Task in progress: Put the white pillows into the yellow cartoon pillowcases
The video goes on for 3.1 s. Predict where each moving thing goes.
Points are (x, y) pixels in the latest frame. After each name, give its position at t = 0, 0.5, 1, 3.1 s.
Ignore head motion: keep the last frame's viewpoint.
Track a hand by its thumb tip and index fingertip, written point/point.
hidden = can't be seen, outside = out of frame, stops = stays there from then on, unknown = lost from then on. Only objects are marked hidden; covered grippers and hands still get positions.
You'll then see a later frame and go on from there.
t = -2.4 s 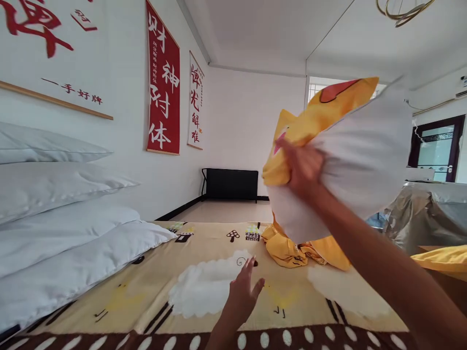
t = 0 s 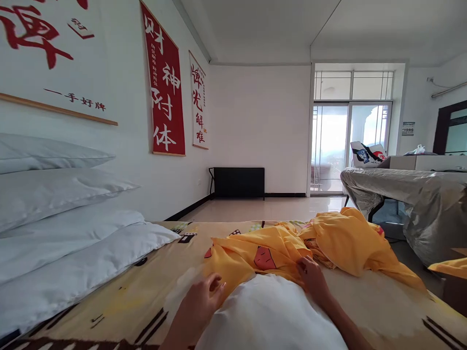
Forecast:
yellow cartoon pillowcase: (259, 255) (269, 257) (277, 284) (276, 302)
left hand: (224, 285)/(223, 285) (234, 291)/(245, 260) (234, 293)/(243, 284) outside/(243, 343)
right hand: (299, 265)/(295, 267) (314, 280)/(316, 290) outside (326, 272)/(318, 271)

